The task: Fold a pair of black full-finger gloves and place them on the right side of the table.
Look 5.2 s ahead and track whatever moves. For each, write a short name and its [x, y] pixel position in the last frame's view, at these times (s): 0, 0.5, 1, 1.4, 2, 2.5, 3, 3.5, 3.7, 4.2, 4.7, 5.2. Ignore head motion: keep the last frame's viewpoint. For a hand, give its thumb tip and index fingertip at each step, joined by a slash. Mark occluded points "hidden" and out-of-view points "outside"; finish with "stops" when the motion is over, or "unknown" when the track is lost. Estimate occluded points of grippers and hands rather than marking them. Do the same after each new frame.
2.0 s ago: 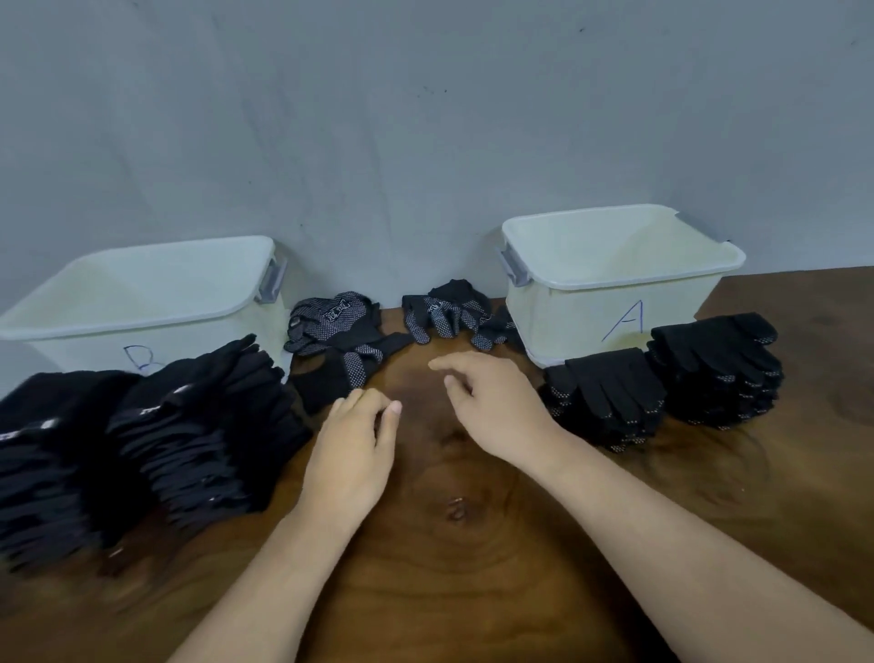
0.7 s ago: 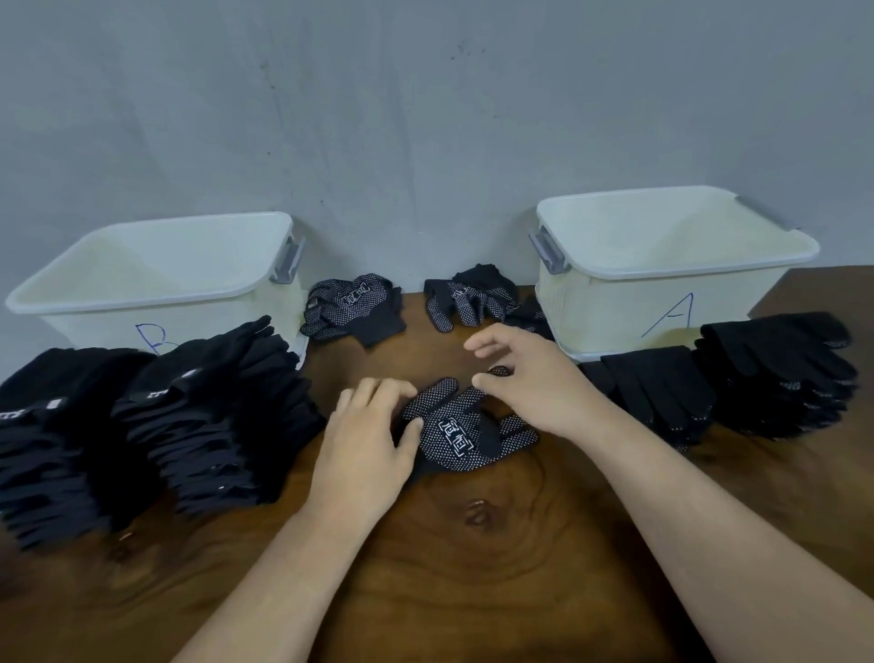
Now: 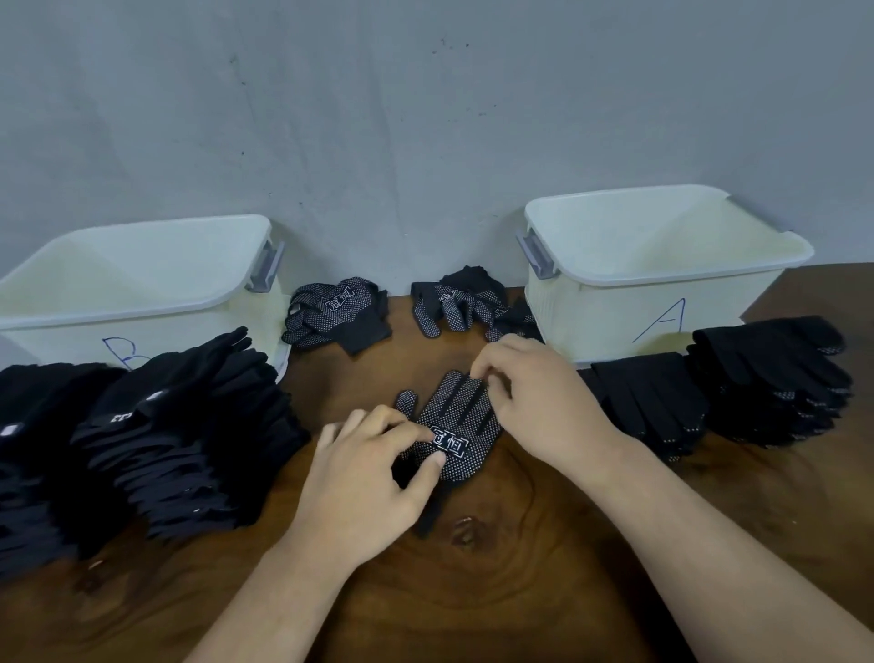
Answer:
black dotted glove: [448, 437] [445, 453] [448, 454] [427, 488] stops
black dotted glove: [452, 301] [452, 301] [452, 301] [452, 301] [424, 306] [434, 304] [435, 315] [424, 300] [398, 297] [409, 380] [427, 382] [429, 317]
left hand: [440, 453]/[433, 435] [464, 472]/[443, 403] [485, 449]/[462, 386] [454, 426]/[431, 373] [428, 430]/[419, 397] [410, 406]/[406, 387] [406, 405]/[403, 390] [400, 395]/[392, 370] [381, 363]/[346, 317] [373, 319]/[392, 359] [381, 327]/[378, 407] [393, 438]/[388, 440]
right hand: [492, 379]/[474, 378] [458, 410]/[444, 390] [498, 387]/[472, 368] [492, 388]/[466, 370] [423, 289]/[421, 288] [429, 274]/[428, 278] [438, 281]/[427, 285] [417, 275]/[412, 268] [400, 287]/[408, 271] [399, 342]/[412, 306] [435, 297]/[429, 293] [442, 253]/[437, 253]

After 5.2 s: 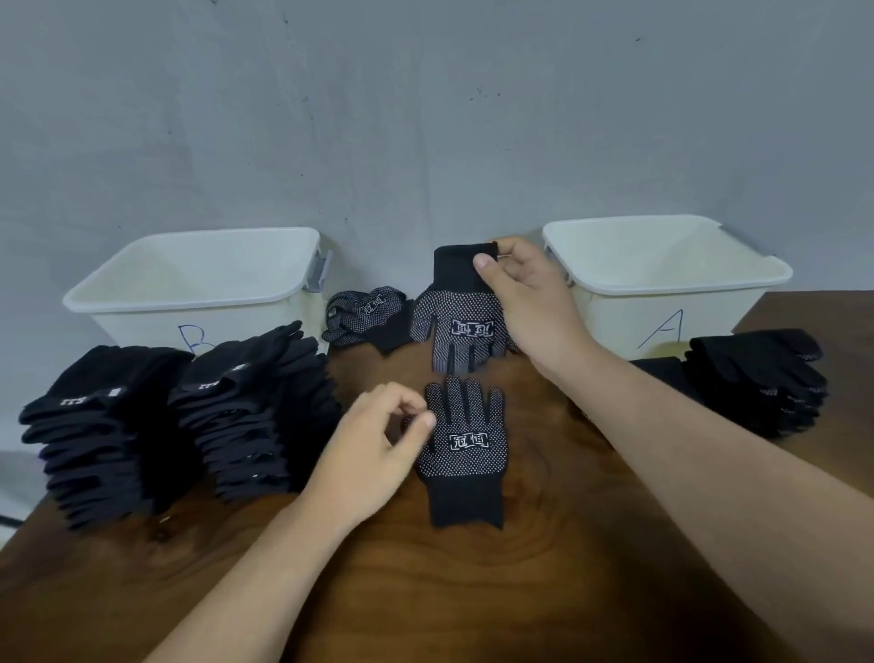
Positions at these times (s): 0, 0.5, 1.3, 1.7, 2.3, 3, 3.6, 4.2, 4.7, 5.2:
black dotted glove: [464, 314] [456, 340] [475, 411] [469, 407] [471, 415] [474, 414] [469, 433] [471, 431] [478, 425] [480, 421]
left hand: [430, 417]/[425, 420] [457, 464]/[449, 430] [447, 453]/[421, 389] [449, 454]/[430, 387] [448, 454]/[430, 393] [465, 472]/[454, 457] [464, 473]/[451, 458] [434, 459]/[444, 441] [449, 464]/[446, 433] [454, 465]/[450, 433]
right hand: [479, 261]/[474, 261] [473, 299]/[468, 299] [486, 469]/[459, 434] [485, 440]/[460, 418] [478, 469]/[460, 452] [463, 452]/[440, 418] [450, 419]/[435, 384] [505, 430]/[483, 408] [502, 475]/[494, 466] [502, 474]/[497, 474]

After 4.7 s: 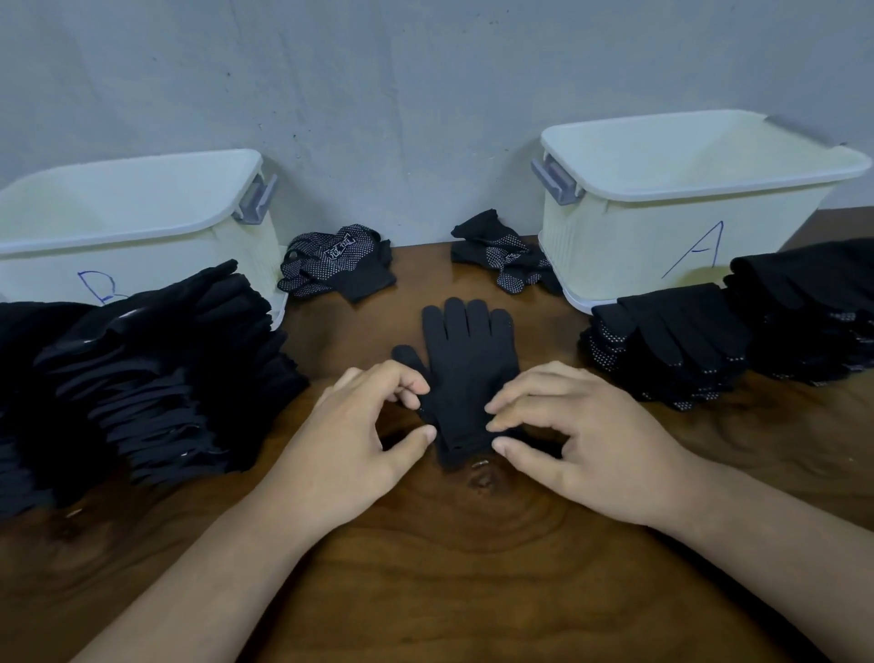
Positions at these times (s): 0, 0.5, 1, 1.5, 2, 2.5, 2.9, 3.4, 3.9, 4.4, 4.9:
black dotted glove: [467, 448] [467, 448] [467, 448] [467, 448] [467, 448] [467, 448] [472, 440] [478, 429] [483, 419] [480, 407] [482, 398]
black dotted glove: [466, 379] [467, 374] [468, 375] [470, 379] [470, 377] [470, 379] [470, 380] [472, 383] [473, 385] [476, 401] [478, 393]
left hand: [430, 429]/[425, 391] [435, 429]/[430, 390] [440, 431]/[445, 405] [438, 427]/[452, 414] [441, 427]/[459, 413] [440, 421]/[453, 419] [439, 431]/[445, 431] [466, 461]/[462, 453] [466, 437]/[461, 443] [466, 427]/[451, 403] [469, 407]/[453, 376]
right hand: [497, 439]/[487, 428] [497, 438]/[491, 438] [495, 427]/[494, 436] [534, 393]/[515, 374] [514, 390]/[505, 390] [516, 382]/[517, 391] [508, 406]/[513, 397] [517, 422]/[495, 429] [498, 442]/[468, 392] [497, 412]/[497, 425] [490, 417]/[481, 363]

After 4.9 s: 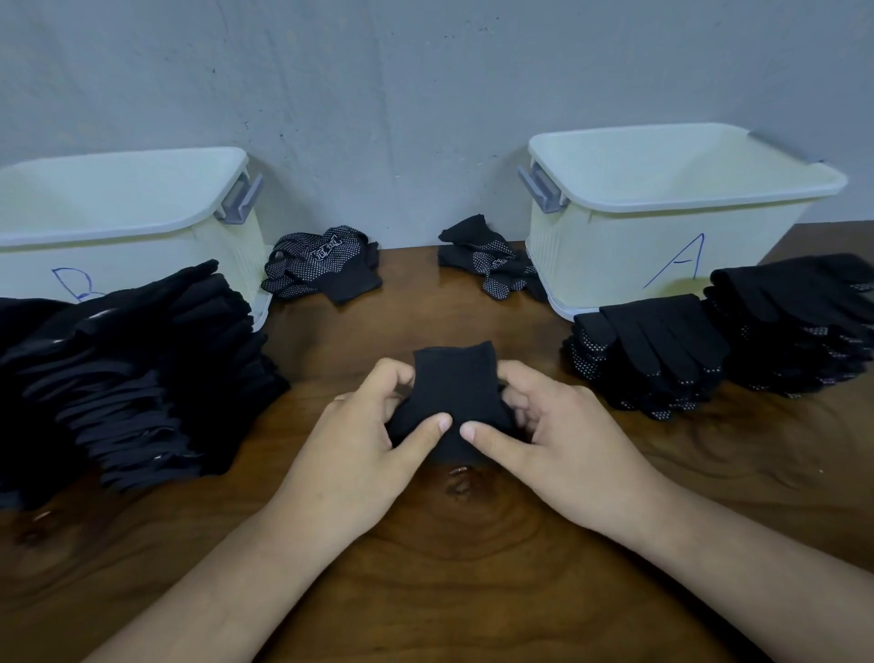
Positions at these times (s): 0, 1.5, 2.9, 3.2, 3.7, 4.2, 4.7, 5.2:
black dotted glove: [455, 407] [508, 429] [690, 326] hidden hidden hidden hidden hidden
black dotted glove: [455, 401] [500, 415] [664, 324] [668, 316] stops
black dotted glove: [504, 268] [504, 268] [504, 268] [504, 268] [504, 268] [463, 358] [443, 370] [455, 398]
left hand: [448, 413]/[433, 382] [442, 368]/[476, 341] [625, 296]/[639, 290] [605, 300]/[621, 294] [470, 282]/[477, 267] [424, 358]/[435, 359] [425, 366]/[416, 370] [446, 367]/[432, 324]
right hand: [468, 424]/[461, 369] [519, 385]/[516, 386] [700, 325]/[698, 287] [722, 324]/[731, 273] [622, 340]/[615, 296] [499, 376]/[485, 347] [469, 368]/[458, 345] [472, 361]/[454, 346]

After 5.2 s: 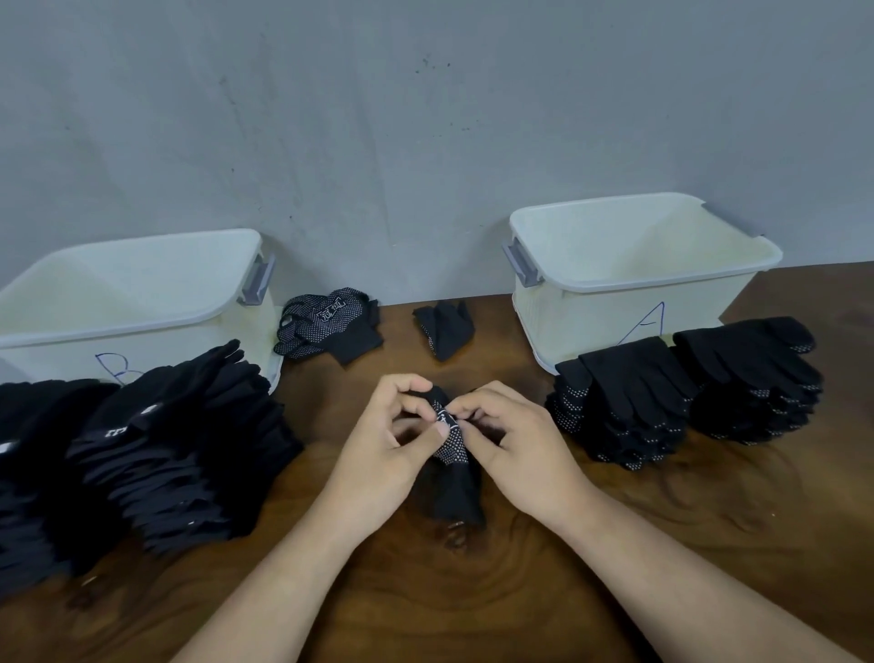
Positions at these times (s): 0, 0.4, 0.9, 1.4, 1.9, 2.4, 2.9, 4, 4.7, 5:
black dotted glove: [452, 448] [437, 448] [434, 448] [448, 445] [451, 475] [443, 465] [461, 471] [462, 479] [442, 481] [442, 481]
black dotted glove: [445, 327] [445, 327] [445, 327] [445, 327] [445, 327] [445, 327] [445, 327] [445, 327] [425, 320] [429, 314]
left hand: [442, 430]/[429, 393] [411, 447]/[413, 415] [405, 423]/[408, 401] [443, 436]/[430, 405] [416, 425]/[408, 422] [410, 414]/[399, 408] [445, 438]/[434, 410] [483, 470]/[461, 412] [443, 483]/[433, 423] [458, 499]/[430, 421]
right hand: [466, 423]/[449, 410] [474, 429]/[452, 406] [471, 429]/[450, 407] [481, 424]/[468, 386] [475, 436]/[442, 425] [444, 447]/[445, 419] [479, 417]/[465, 401] [505, 406]/[476, 397] [426, 325]/[435, 318] [437, 308]/[439, 308]

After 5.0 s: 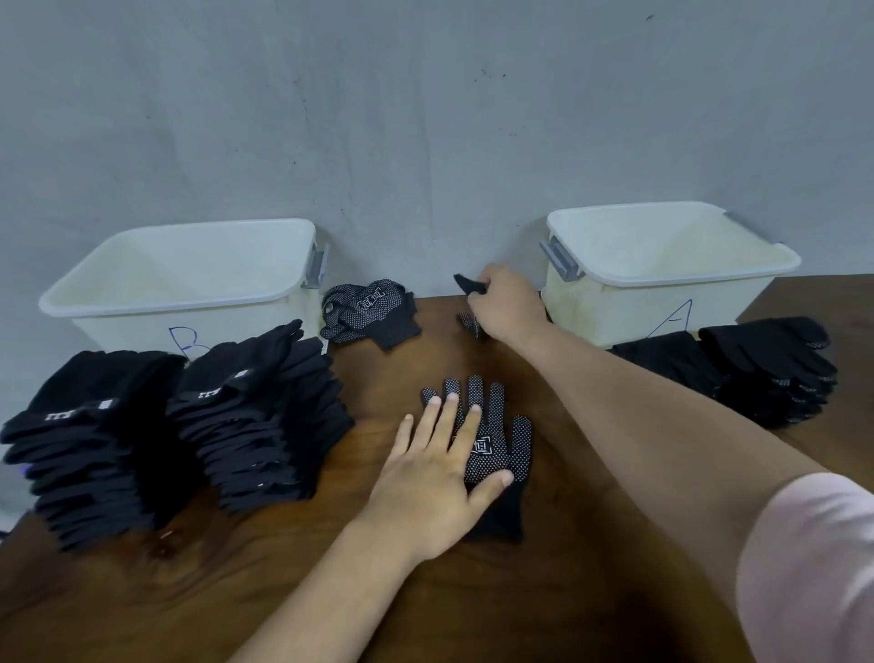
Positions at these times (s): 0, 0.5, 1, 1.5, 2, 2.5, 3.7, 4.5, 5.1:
black dotted glove: [472, 303] [486, 294] [495, 311] [495, 338] stops
black dotted glove: [377, 310] [377, 310] [377, 310] [375, 309] [380, 307] [458, 262] [463, 304] [467, 413] [474, 421]
left hand: [507, 469]/[476, 401] [518, 457]/[499, 397] [461, 407]/[449, 378] [422, 391]/[428, 394] [424, 398]/[431, 400] [425, 403]/[432, 400] [406, 388]/[415, 391] [406, 402]/[412, 389] [441, 443]/[433, 391]
right hand: [477, 299]/[479, 300] [500, 260]/[494, 254] [499, 262]/[483, 242] [395, 328]/[415, 328] [407, 311]/[411, 304] [449, 202]/[444, 185] [463, 256]/[460, 240] [487, 449]/[480, 432] [498, 475]/[469, 442]

